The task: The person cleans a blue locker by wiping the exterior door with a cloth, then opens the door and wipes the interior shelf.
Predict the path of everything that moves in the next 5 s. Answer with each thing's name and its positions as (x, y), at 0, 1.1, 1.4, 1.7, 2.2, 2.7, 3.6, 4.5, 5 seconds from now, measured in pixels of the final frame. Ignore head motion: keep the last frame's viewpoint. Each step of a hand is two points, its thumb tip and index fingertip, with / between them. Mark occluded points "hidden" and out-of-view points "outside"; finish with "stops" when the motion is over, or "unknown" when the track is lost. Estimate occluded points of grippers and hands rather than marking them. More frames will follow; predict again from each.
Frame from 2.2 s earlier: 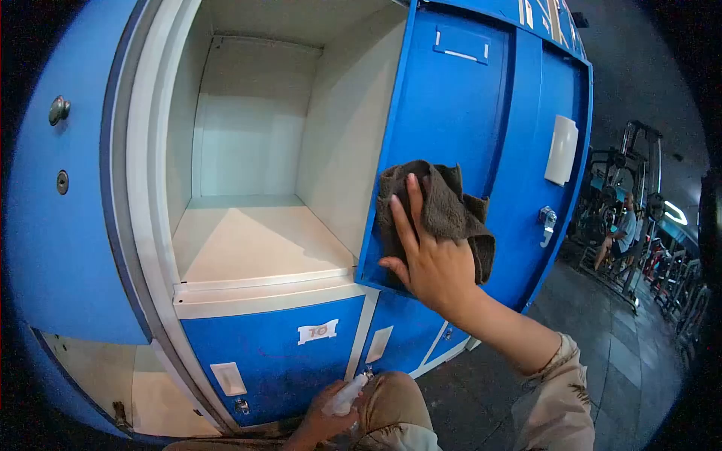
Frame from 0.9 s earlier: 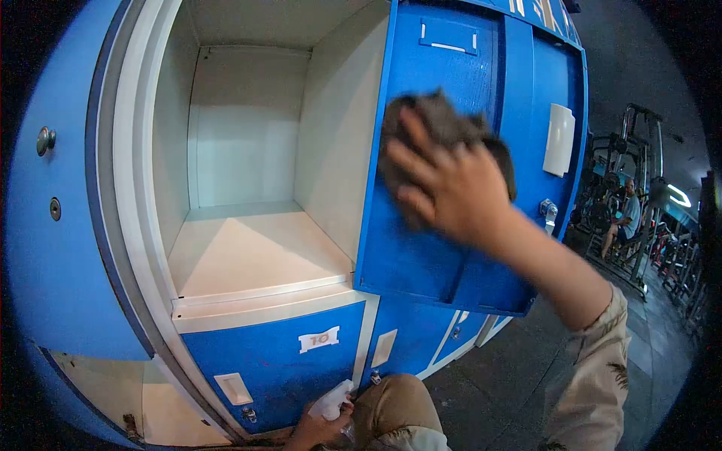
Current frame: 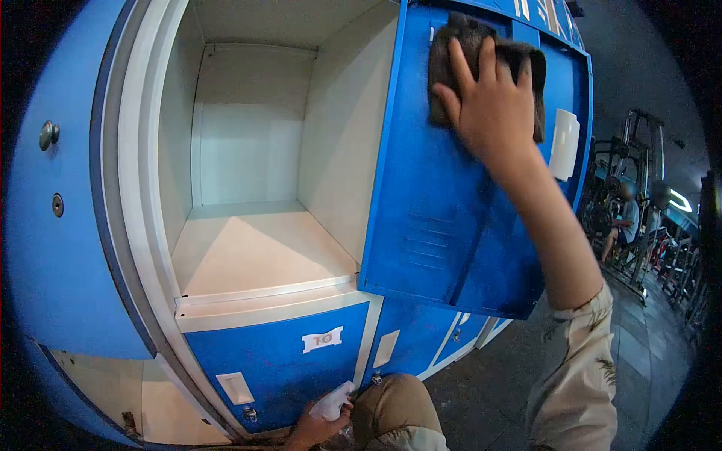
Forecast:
dark gray-brown cleaning cloth: (485, 74) (474, 56) (455, 125) (433, 224) (424, 263) (420, 269) (415, 271) (449, 65) (440, 184)
clear spray bottle with white nozzle: (333, 408) (329, 408) (331, 408) (327, 411) (321, 408) (326, 414) (363, 409) (307, 425) (306, 425)
left hand: (349, 415)/(347, 386) (345, 414)/(340, 393) (349, 411)/(345, 387) (340, 415)/(338, 395) (335, 422)/(338, 393) (342, 425)/(348, 412) (377, 416)/(379, 390) (322, 427)/(320, 401) (322, 429)/(321, 408)
right hand: (440, 88)/(456, 38) (430, 56)/(443, 13) (413, 160)/(412, 105) (386, 282)/(393, 213) (403, 287)/(378, 262) (391, 286)/(373, 265) (386, 296)/(378, 267) (413, 76)/(418, 37) (398, 199)/(432, 151)

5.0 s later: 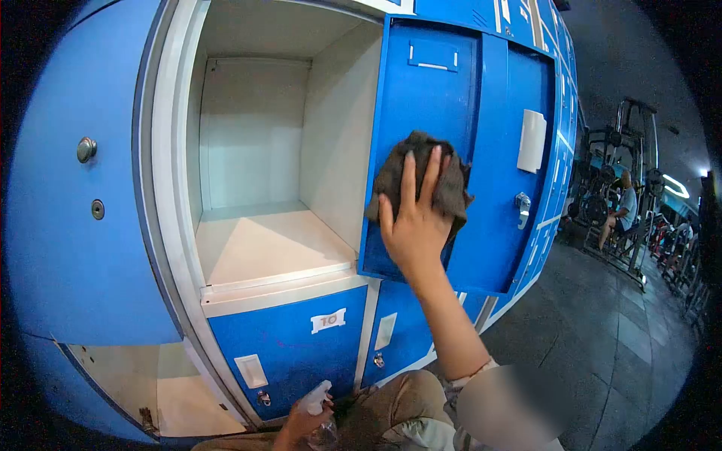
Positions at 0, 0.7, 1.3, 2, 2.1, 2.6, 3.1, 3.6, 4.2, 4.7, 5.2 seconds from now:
dark gray-brown cleaning cloth: (421, 183) (430, 121) (425, 159) (420, 166) (417, 198) (422, 118) (429, 57) (432, 58) (430, 100) (409, 233) (432, 60)
right hand: (387, 196)/(413, 156) (397, 141)/(411, 97) (387, 176)/(406, 131) (388, 196)/(384, 156) (387, 228)/(379, 191) (392, 135)/(390, 99) (397, 56)/(400, 27) (403, 61)/(407, 28) (394, 117)/(401, 77) (381, 257)/(386, 221) (399, 66)/(401, 33)

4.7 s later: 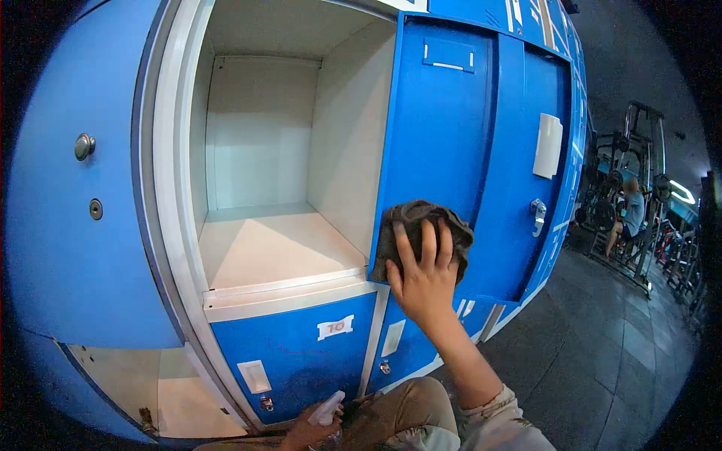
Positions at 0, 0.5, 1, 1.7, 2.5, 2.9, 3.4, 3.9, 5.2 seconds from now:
dark gray-brown cleaning cloth: (422, 239) (448, 59) (432, 163) (442, 74) (419, 240) (441, 95) (446, 86) (420, 245) (415, 294)
right hand: (392, 263)/(398, 226) (414, 64)/(415, 30) (400, 190)/(400, 144) (410, 84)/(406, 51) (398, 271)/(386, 242) (410, 108)/(407, 73) (413, 93)/(426, 59) (396, 258)/(406, 225) (409, 318)/(410, 277)

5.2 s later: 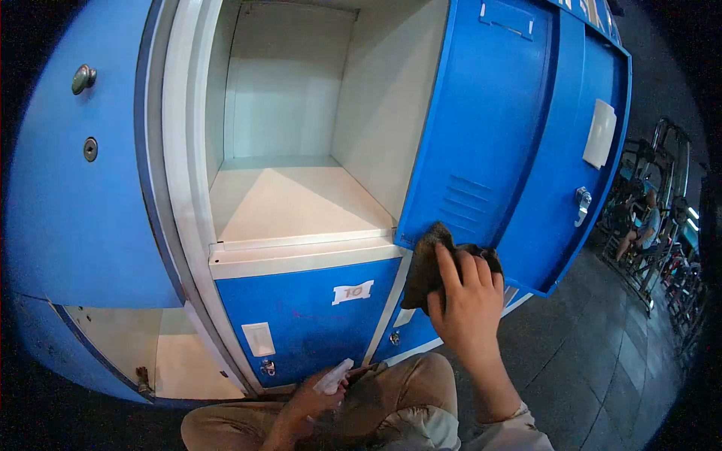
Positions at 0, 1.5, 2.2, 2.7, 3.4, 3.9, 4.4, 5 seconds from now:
dark gray-brown cleaning cloth: (447, 266) (429, 255) (421, 253) (428, 261) (551, 69) (547, 92) (524, 176) (546, 107)
right hand: (436, 291)/(445, 247) (407, 265)/(415, 239) (412, 264)/(416, 247) (432, 265)/(435, 250) (548, 58)/(570, 33) (541, 94)/(563, 60) (511, 191)/(537, 146) (540, 115)/(560, 77)

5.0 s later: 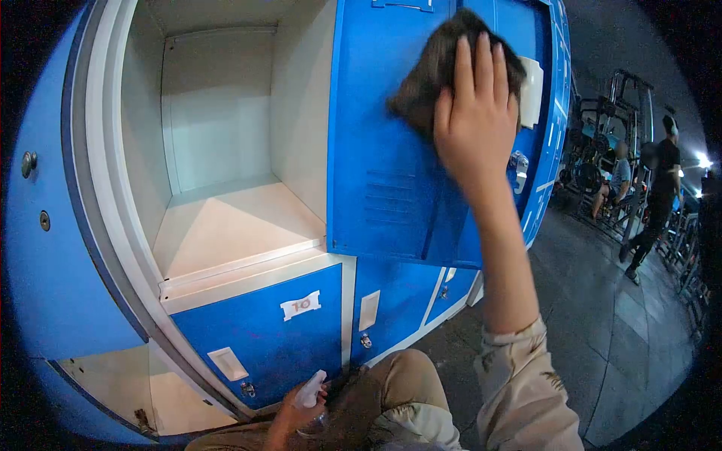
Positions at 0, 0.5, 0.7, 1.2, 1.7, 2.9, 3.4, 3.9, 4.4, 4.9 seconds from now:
dark gray-brown cleaning cloth: (456, 77) (439, 180) (455, 58) (452, 122) (453, 162) (504, 43) (508, 38) (517, 74) (514, 55) (510, 150)
right hand: (451, 87)/(465, 40) (428, 198)/(449, 148) (443, 63)/(465, 17) (440, 134)/(464, 86) (433, 170)/(471, 127) (506, 36)/(515, 6) (518, 26)/(534, 13) (516, 75)/(516, 37) (507, 43)/(512, 1) (491, 151)/(503, 127)

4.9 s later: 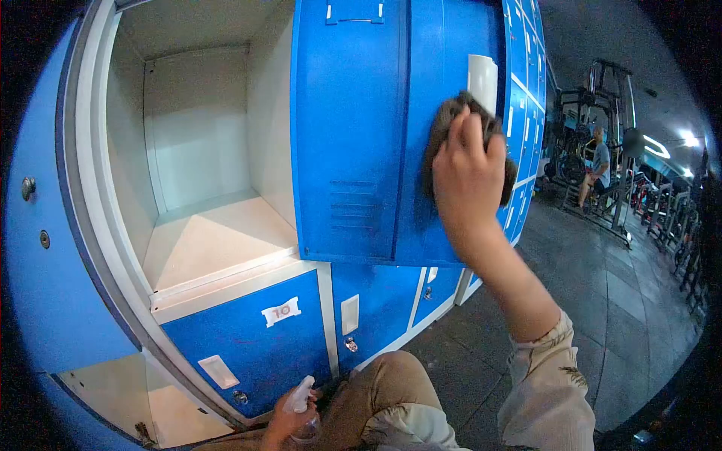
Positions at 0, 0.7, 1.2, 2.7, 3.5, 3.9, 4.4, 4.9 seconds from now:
dark gray-brown cleaning cloth: (467, 147) (449, 223) (445, 227) (440, 278) (445, 283) (421, 279) (427, 279) (447, 278)
right hand: (447, 150)/(458, 125) (440, 229)/(466, 207) (430, 238)/(464, 213) (448, 282)/(456, 256) (449, 282)/(457, 259) (428, 287)/(435, 257) (435, 285)/(444, 256) (454, 285)/(459, 257)

